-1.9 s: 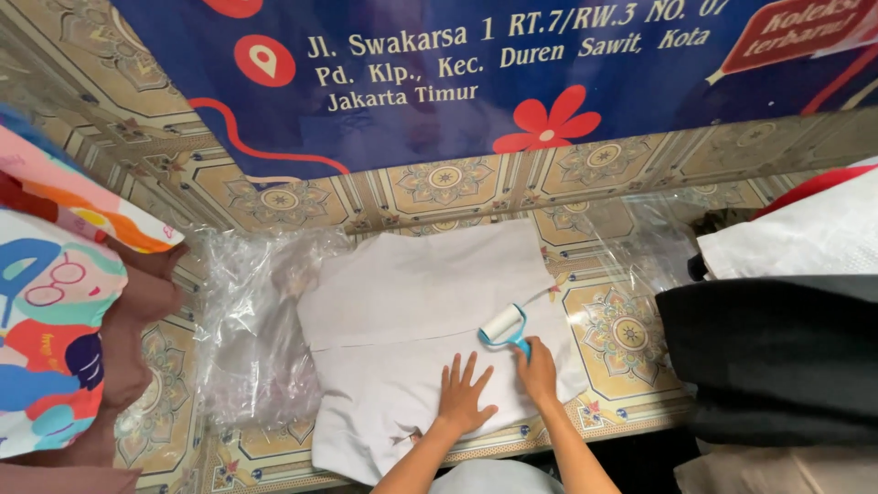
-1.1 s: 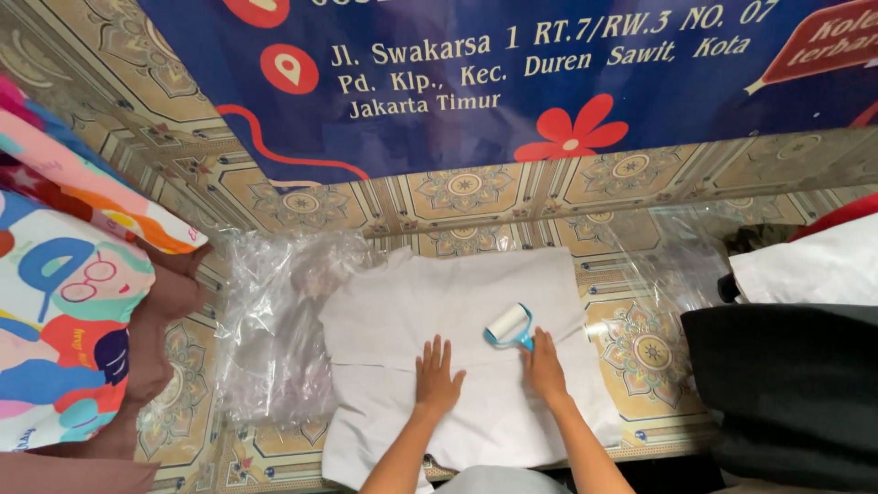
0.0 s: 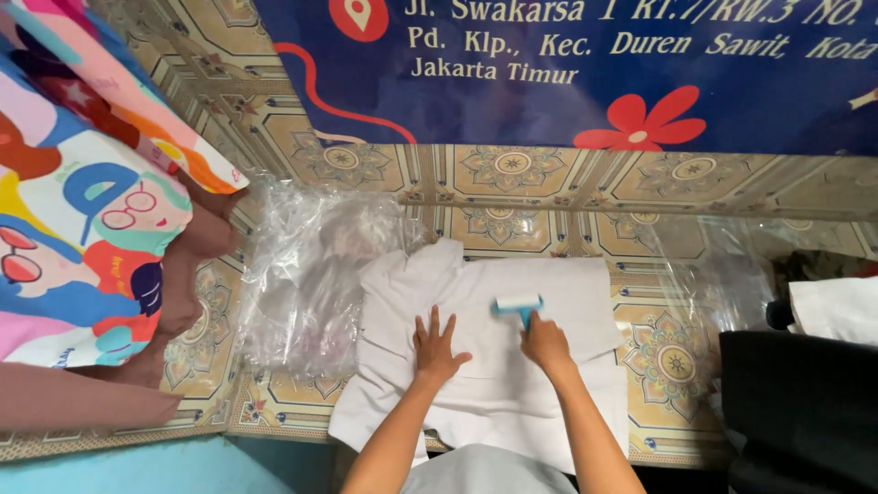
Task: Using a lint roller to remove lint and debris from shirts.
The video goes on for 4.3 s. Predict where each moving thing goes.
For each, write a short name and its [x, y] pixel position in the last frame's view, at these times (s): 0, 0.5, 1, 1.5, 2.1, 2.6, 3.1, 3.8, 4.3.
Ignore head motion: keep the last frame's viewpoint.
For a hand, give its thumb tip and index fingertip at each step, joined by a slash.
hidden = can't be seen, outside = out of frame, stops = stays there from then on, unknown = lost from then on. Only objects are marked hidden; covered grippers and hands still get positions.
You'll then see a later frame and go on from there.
blue lint roller: [520, 307] [501, 318] [542, 352] [556, 335] [524, 312] [564, 291] [478, 298] [539, 346] [471, 323]
white short-sleeved shirt: [480, 350] [480, 350] [480, 350] [480, 350] [480, 350] [480, 350] [507, 371] [505, 374] [493, 360]
left hand: [470, 355]/[452, 318] [469, 354]/[454, 313] [463, 344]/[450, 309] [490, 355]/[483, 317] [540, 407]/[541, 377] [456, 358]/[452, 332] [433, 319]/[417, 289] [378, 301]/[370, 289] [424, 340]/[415, 317]
right hand: [521, 333]/[533, 316] [510, 338]/[516, 321] [548, 368]/[553, 349] [555, 351]/[563, 335] [525, 341]/[526, 324] [583, 329]/[577, 300] [505, 330]/[490, 306] [579, 361]/[552, 338] [506, 346]/[482, 320]

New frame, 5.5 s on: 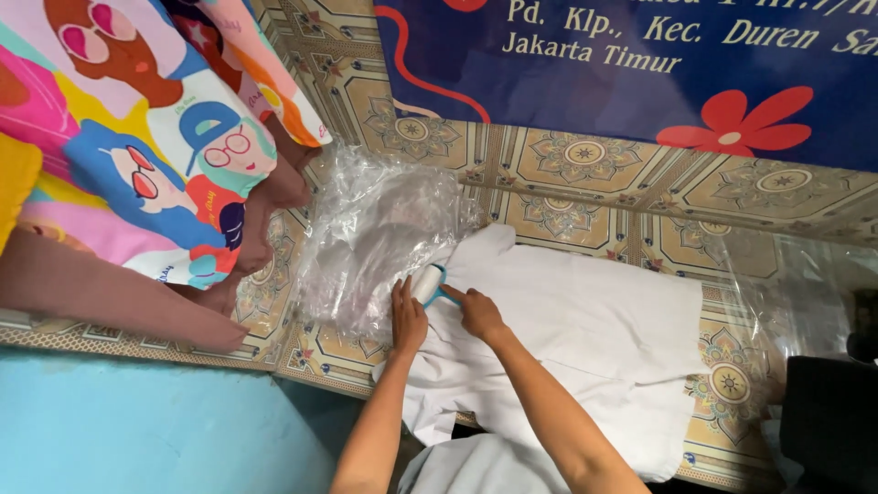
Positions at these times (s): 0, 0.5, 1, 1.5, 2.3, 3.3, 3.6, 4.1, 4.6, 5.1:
blue lint roller: [432, 285] [505, 269] [556, 305] [583, 333] [611, 272] [602, 291] [610, 337] [619, 332] [655, 335] [650, 357]
white short-sleeved shirt: [549, 346] [549, 346] [549, 346] [549, 346] [549, 346] [549, 346] [549, 346] [549, 346] [549, 346] [559, 327]
left hand: [412, 301]/[411, 277] [488, 328]/[486, 301] [503, 331]/[493, 298] [514, 318]/[509, 284] [533, 326]/[527, 290] [536, 350]/[532, 307] [535, 376]/[531, 335] [537, 380]/[540, 343] [567, 419]/[582, 405] [571, 412]/[576, 407]
right hand: [466, 313]/[445, 288] [510, 299]/[512, 274] [550, 336]/[561, 314] [587, 356]/[598, 352] [609, 308]/[623, 281] [597, 325]/[611, 302] [610, 380]/[624, 355] [624, 367]/[629, 340] [627, 350]/[665, 349] [633, 350]/[629, 350]

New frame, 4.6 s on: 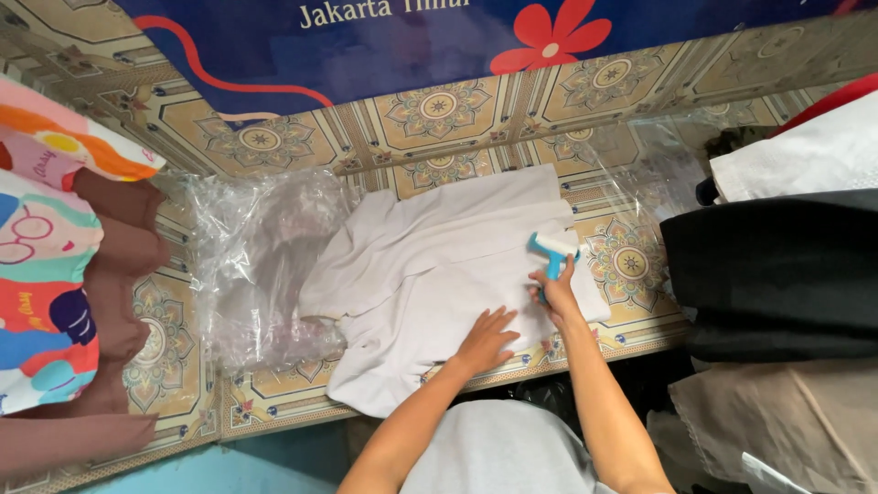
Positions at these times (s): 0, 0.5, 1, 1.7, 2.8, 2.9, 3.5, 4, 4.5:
blue lint roller: [556, 248] [563, 269] [503, 279] [564, 307] [421, 288] [430, 291] [467, 251] [545, 272] [408, 303]
left hand: [512, 354]/[521, 336] [514, 346]/[516, 340] [483, 329]/[485, 314] [447, 323]/[442, 299] [407, 303]/[398, 289] [405, 300]/[395, 282] [421, 293]/[405, 266] [430, 322]/[419, 296] [414, 333]/[390, 315]
right hand: [537, 272]/[569, 257] [548, 269]/[545, 270] [494, 273]/[485, 271] [588, 310]/[584, 304] [448, 289]/[438, 282] [460, 291]/[448, 283] [501, 250]/[490, 245] [568, 261]/[562, 257] [439, 297]/[432, 292]

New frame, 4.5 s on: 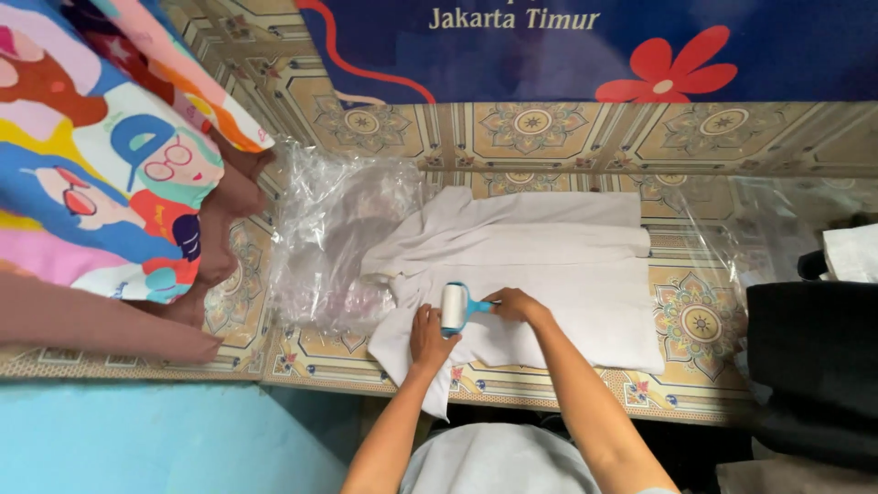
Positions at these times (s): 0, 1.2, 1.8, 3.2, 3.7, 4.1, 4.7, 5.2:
blue lint roller: [458, 306] [552, 312] [459, 288] [416, 283] [412, 287] [454, 303] [407, 315] [406, 333]
left hand: [458, 336]/[439, 313] [431, 325]/[430, 318] [411, 285]/[407, 281] [381, 266]/[379, 254] [380, 287]/[388, 275] [384, 316]/[364, 306] [366, 317]/[367, 305] [368, 309]/[369, 303]
right hand: [490, 308]/[484, 302] [578, 313]/[578, 305] [490, 291]/[487, 283] [447, 297]/[435, 278] [442, 298]/[432, 282] [489, 310]/[477, 295] [442, 327]/[428, 310] [438, 336]/[425, 322]

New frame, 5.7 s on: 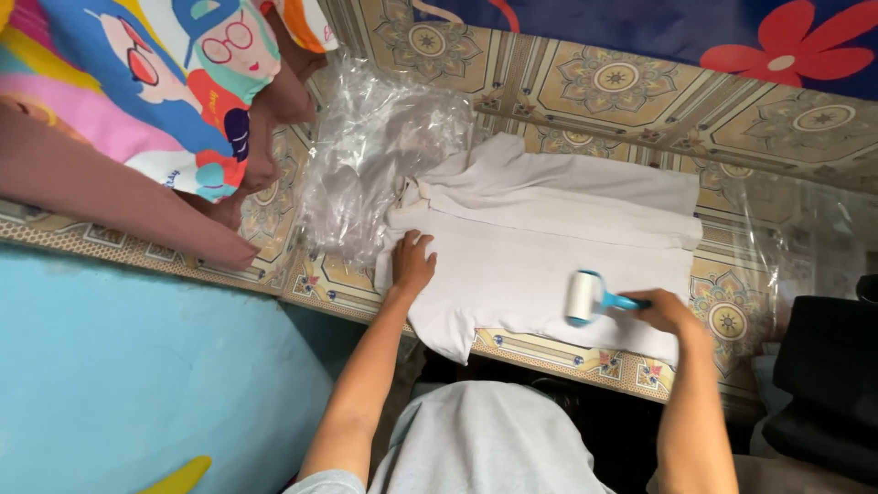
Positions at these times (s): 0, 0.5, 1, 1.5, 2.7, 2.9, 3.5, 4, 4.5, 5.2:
blue lint roller: [590, 298] [572, 265] [636, 241] [600, 232] [628, 224] [673, 200] outside [626, 250] [591, 244] [596, 246]
white short-sleeved shirt: [540, 247] [540, 247] [544, 248] [541, 266] [535, 298] [550, 296] [646, 121] [572, 195] [561, 216] [564, 220]
left hand: [433, 254]/[431, 239] [509, 287]/[507, 259] [503, 286]/[501, 288] [499, 246]/[502, 215] [499, 254]/[488, 243] [506, 249]/[492, 230] [513, 150]/[514, 97] [484, 270]/[483, 249] [489, 257]/[491, 249] [521, 262]/[524, 237]
right hand: [632, 315]/[619, 295] [590, 294]/[585, 274] [611, 282]/[618, 276] [584, 279]/[590, 263] [605, 268]/[614, 267] [635, 252]/[640, 256] [759, 191]/[793, 178] [599, 289]/[610, 280] [585, 286]/[591, 265] [595, 291]/[595, 274]

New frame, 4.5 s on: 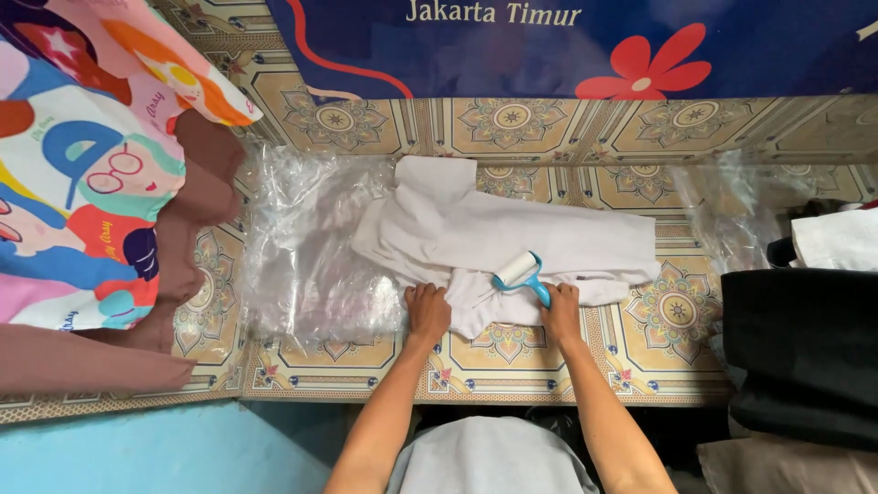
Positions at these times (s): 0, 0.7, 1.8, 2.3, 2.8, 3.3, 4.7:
blue lint roller: [521, 274] [520, 278] [517, 295] [522, 306] [522, 306] [522, 306] [529, 298]
white short-sleeved shirt: [501, 247] [503, 251] [493, 261] [488, 266] [489, 283] [485, 281] [481, 272]
left hand: [444, 301]/[444, 293] [472, 300]/[471, 276] [405, 266]/[403, 265] [460, 313]/[463, 308] [457, 267]/[449, 253] [439, 239]/[434, 239] [492, 342]/[479, 293]
right hand: [542, 307]/[543, 286] [551, 311]/[546, 294] [524, 342]/[533, 319] [540, 290]/[539, 277] [549, 266]/[564, 262] [551, 231]/[550, 223] [539, 316]/[540, 303]

